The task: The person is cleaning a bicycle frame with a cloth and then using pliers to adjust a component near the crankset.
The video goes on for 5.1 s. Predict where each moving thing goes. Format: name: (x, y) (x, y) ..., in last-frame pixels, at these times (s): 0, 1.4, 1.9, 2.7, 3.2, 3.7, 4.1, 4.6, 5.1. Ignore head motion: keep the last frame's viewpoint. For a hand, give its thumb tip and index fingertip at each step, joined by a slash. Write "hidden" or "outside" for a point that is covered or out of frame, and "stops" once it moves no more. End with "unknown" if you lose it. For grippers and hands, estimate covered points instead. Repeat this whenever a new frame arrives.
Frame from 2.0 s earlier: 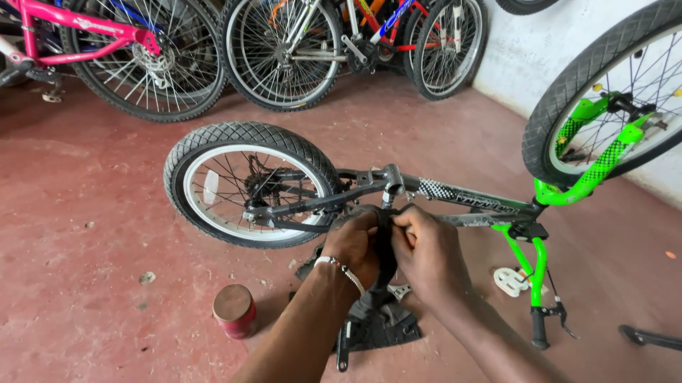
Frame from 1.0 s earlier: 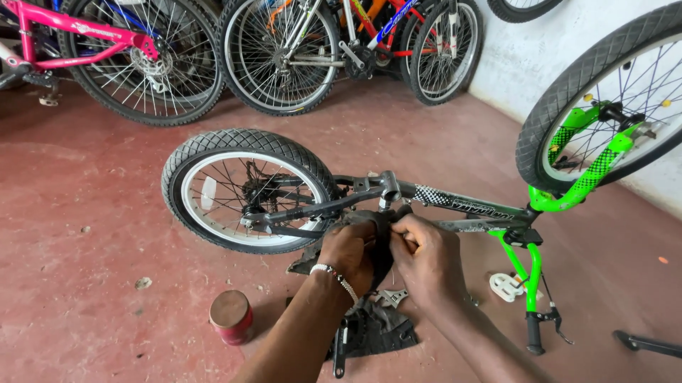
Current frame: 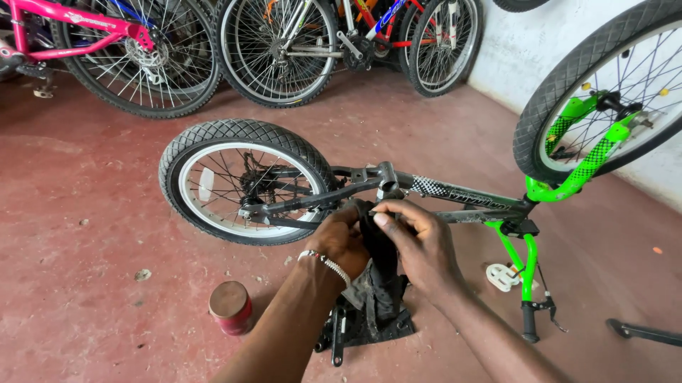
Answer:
black cleaning cloth: (382, 266) (387, 254) (385, 265) (385, 278) (371, 249) (393, 273) (389, 261) (384, 265) (410, 279)
left hand: (358, 208)/(366, 210) (382, 228)/(387, 227) (378, 227)/(380, 222) (368, 226)/(364, 227) (357, 218)/(364, 223) (378, 221)/(387, 220) (391, 230)/(377, 229) (366, 222)/(375, 223) (381, 226)/(408, 230)
right hand: (382, 216)/(376, 209) (398, 211)/(402, 230) (396, 208)/(405, 224) (385, 223)/(389, 224) (375, 234)/(368, 215) (400, 225)/(392, 217) (395, 225)/(391, 230) (390, 218)/(389, 222) (400, 225)/(402, 223)

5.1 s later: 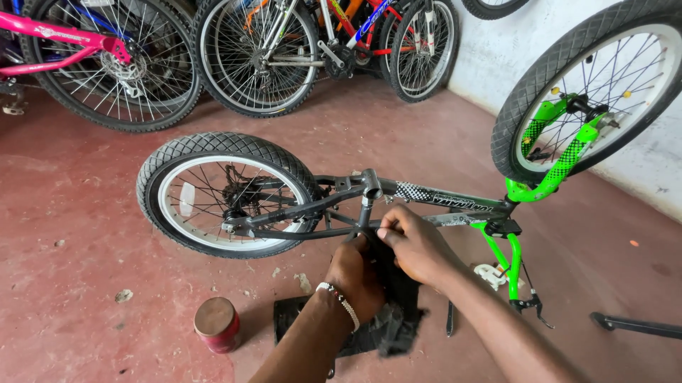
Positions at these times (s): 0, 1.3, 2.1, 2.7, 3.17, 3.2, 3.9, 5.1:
black cleaning cloth: (396, 289) (397, 269) (387, 268) (370, 270) (367, 271) (364, 271) (373, 285) (375, 270)
left hand: (365, 237)/(393, 240) (349, 232)/(390, 234) (372, 226)/(381, 234) (359, 225)/(355, 239) (345, 236)/(353, 237) (342, 238)/(349, 240) (379, 248)/(370, 241) (365, 230)/(368, 236)
right hand: (385, 236)/(387, 234) (429, 202)/(425, 203) (392, 229)/(383, 218) (382, 223)/(367, 206) (389, 212)/(386, 216) (394, 204)/(393, 214) (388, 238)/(376, 228) (378, 238)/(378, 229)

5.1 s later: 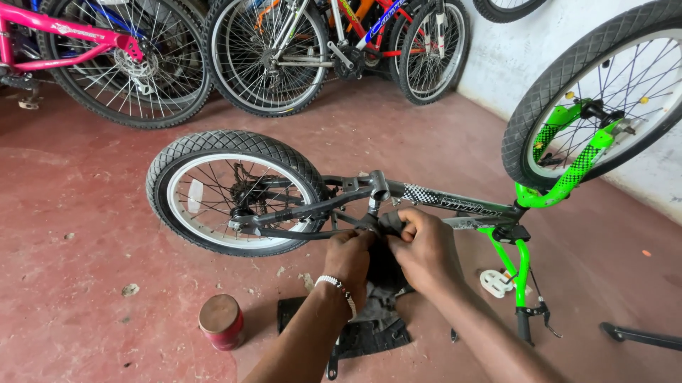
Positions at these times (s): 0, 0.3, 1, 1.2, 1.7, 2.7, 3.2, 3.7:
black cleaning cloth: (384, 271) (384, 254) (381, 284) (379, 294) (374, 297) (385, 268) (455, 339) (459, 347)
small metal bearing ring: hidden hidden hidden hidden hidden (429, 251) (435, 284) hidden
left hand: (375, 231)/(378, 237) (381, 230)/(378, 229) (377, 250)/(373, 250) (367, 244)/(373, 257) (354, 240)/(370, 249) (372, 231)/(387, 240) (438, 328)/(424, 337) (385, 367)/(382, 371)
right hand: (389, 239)/(389, 230) (394, 234)/(396, 225) (394, 250)/(408, 228) (386, 259)/(382, 252) (375, 257)/(375, 254) (438, 215)/(422, 227) (424, 255)/(421, 266) (387, 333)/(393, 341)

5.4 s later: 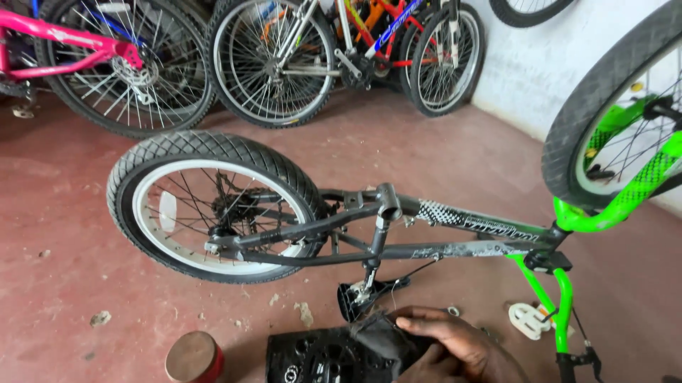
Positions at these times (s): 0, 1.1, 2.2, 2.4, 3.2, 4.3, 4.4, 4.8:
black cleaning cloth: (386, 343) (367, 285) (356, 297) (323, 354) (316, 359) (357, 259) (358, 260) (357, 266)
left hand: outside (307, 220)/(292, 245) (317, 222)/(295, 241) (319, 220)/(295, 238) (298, 228)/(299, 238) stops
right hand: (405, 326)/(383, 325) (390, 239)/(388, 224) (412, 233)/(400, 237) (421, 249)/(415, 257) (341, 330)/(331, 334) (404, 228)/(402, 238) (401, 227)/(399, 236) (404, 225)/(406, 236)

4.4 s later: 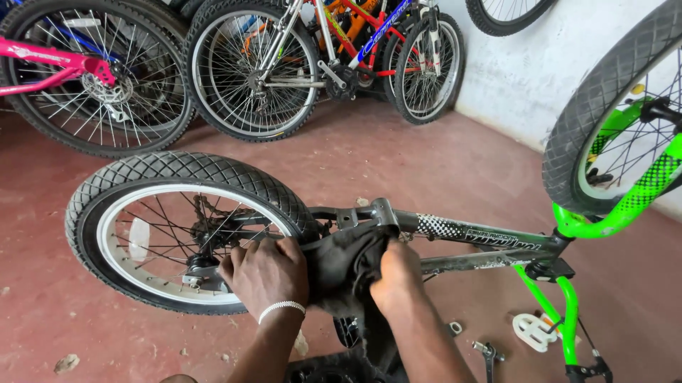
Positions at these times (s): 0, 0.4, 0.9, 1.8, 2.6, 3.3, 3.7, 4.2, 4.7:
black cleaning cloth: (348, 277) (347, 284) (364, 324) (322, 365) (371, 345) (379, 317) (369, 313) (377, 304) (439, 282)
left hand: (281, 241)/(283, 260) (282, 242)/(280, 258) (279, 241)/(280, 262) (308, 379)/(294, 368) (358, 309)/(361, 313) (370, 275)/(355, 292) (369, 206)/(372, 202) (374, 200)/(372, 201) (369, 175)/(366, 193)
right hand: (392, 237)/(389, 246) (394, 235)/(397, 246) (396, 284)/(387, 265) (335, 367)/(331, 361) (397, 298)/(379, 302) (403, 241)/(393, 247) (361, 261)/(382, 256) (400, 250)/(398, 249) (375, 207)/(377, 213)

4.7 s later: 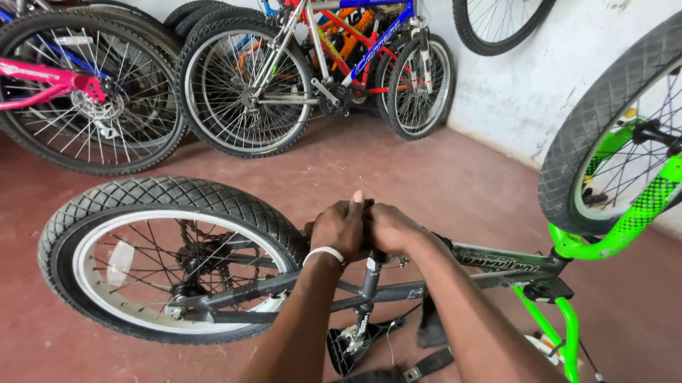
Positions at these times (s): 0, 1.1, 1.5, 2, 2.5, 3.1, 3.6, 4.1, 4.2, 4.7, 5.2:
black cleaning cloth: (432, 309) (418, 324) (423, 316) (415, 321) (414, 316) (419, 314) (420, 307) (421, 288) (428, 287) (415, 297) (413, 300)
left hand: (360, 195)/(357, 212) (363, 192)/(359, 219) (364, 199)/(357, 221) (358, 202)/(349, 216) (350, 206)/(351, 221) (351, 176)/(337, 194) (363, 183)/(359, 202) (341, 181)/(339, 183) (349, 184)/(343, 185) (346, 171)/(329, 181) (350, 176)/(338, 189)
right hand: (365, 227)/(367, 233) (367, 195)/(377, 217) (366, 206)/(365, 215) (370, 194)/(378, 206) (351, 201)/(351, 214) (368, 221)/(349, 212) (366, 196)/(358, 181) (413, 256)/(413, 227) (422, 234)/(422, 218) (342, 230)/(342, 225) (353, 191)/(347, 201)

